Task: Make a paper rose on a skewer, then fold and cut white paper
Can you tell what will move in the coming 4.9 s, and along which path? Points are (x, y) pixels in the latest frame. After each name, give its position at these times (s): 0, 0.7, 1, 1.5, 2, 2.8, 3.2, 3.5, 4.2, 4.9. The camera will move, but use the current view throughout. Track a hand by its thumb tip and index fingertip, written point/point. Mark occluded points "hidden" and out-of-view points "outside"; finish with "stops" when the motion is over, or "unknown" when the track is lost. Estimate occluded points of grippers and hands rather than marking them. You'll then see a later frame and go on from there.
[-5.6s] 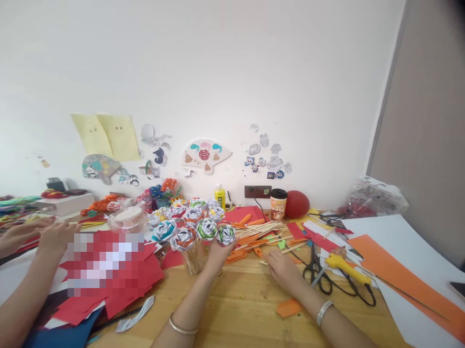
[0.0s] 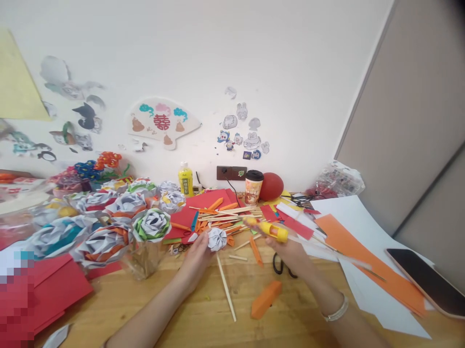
wooden skewer: (226, 285) (227, 288) (227, 288) (226, 281) (215, 287) (230, 280) (252, 238) (255, 240) (258, 245) (259, 248)
yellow hot glue gun: (270, 230) (256, 244) (257, 243) (273, 237) (285, 242) stops
right hand: (266, 235)/(262, 231) (251, 250)/(245, 244) (251, 250)/(249, 241) (284, 239)/(278, 233) (232, 273)/(219, 272) (242, 264)/(231, 270) (256, 236)/(254, 240) (257, 236)/(254, 242) (253, 236)/(258, 250) (254, 239)/(255, 250)

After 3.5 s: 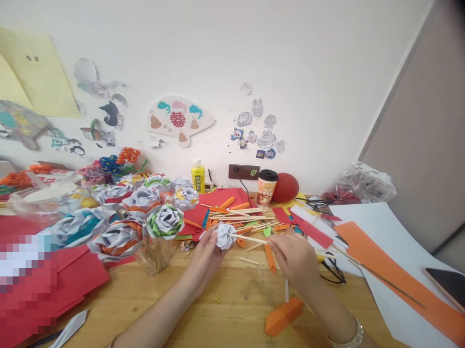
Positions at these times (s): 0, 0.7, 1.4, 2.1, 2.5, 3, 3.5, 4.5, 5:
wooden skewer: (270, 244) (272, 250) (273, 252) (279, 257) (278, 258) (279, 256) (279, 252) (281, 255) (270, 252)
left hand: (217, 232)/(222, 226) (216, 230)/(220, 223) (218, 231)/(221, 224) (225, 235)/(225, 226) (228, 238)/(227, 228) (229, 239)/(228, 229) (228, 239)/(226, 229) (229, 240)/(227, 230) (237, 256)/(226, 218)
right hand: (273, 240)/(269, 246) (267, 239)/(273, 254) (268, 242)/(269, 254) (268, 245)/(269, 257) (268, 246)/(269, 257) (265, 251)/(266, 258) (263, 248)/(265, 256) (262, 249)/(264, 259) (259, 248)/(259, 257)

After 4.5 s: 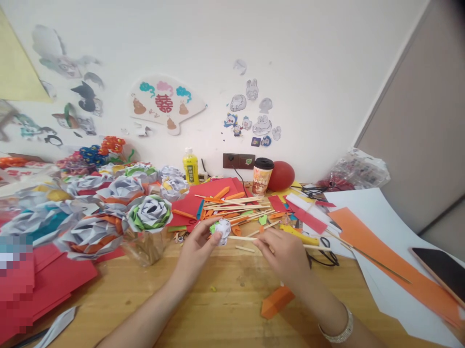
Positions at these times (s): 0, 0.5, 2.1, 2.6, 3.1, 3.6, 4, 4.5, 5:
white and green paper rose: (221, 231) (224, 230) (299, 293) (334, 332) (288, 277) (237, 205) (237, 207) (250, 202) (253, 205)
wooden skewer: (276, 244) (266, 241) hidden hidden hidden (259, 229) (259, 234) (267, 233) (268, 238)
left hand: (223, 231)/(221, 220) (230, 247)/(218, 208) (312, 299)/(328, 268) (349, 341)/(366, 298) (323, 301)/(328, 265) (259, 204)/(255, 203) (255, 206)/(249, 200) (279, 210)/(254, 176) (282, 209)/(261, 176)

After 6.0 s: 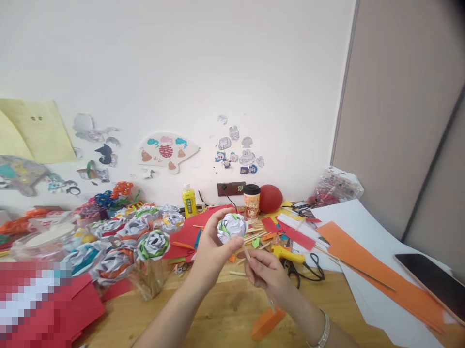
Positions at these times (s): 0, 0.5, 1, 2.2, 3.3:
white and green paper rose: (232, 228) (228, 232) (161, 89) (121, 201) hidden
wooden skewer: (254, 271) (245, 276) (156, 160) hidden hidden
left hand: (243, 236)/(231, 211) (235, 241)/(226, 219) (11, 181)/(52, 168) (122, 208)/(121, 202) (115, 212)/(129, 206)
right hand: (249, 258)/(239, 263) (241, 261)/(232, 270) (153, 155)/(146, 154) (133, 218)/(136, 223) (155, 204)/(148, 202)

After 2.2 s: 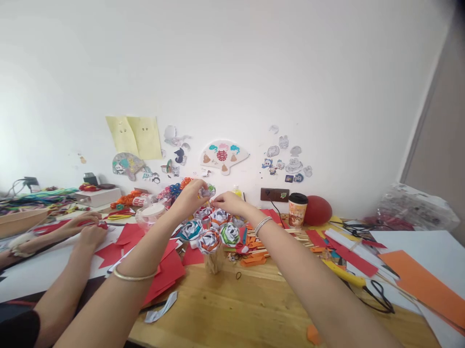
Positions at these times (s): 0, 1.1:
right hand: (213, 205)/(213, 209) (228, 197)/(222, 194)

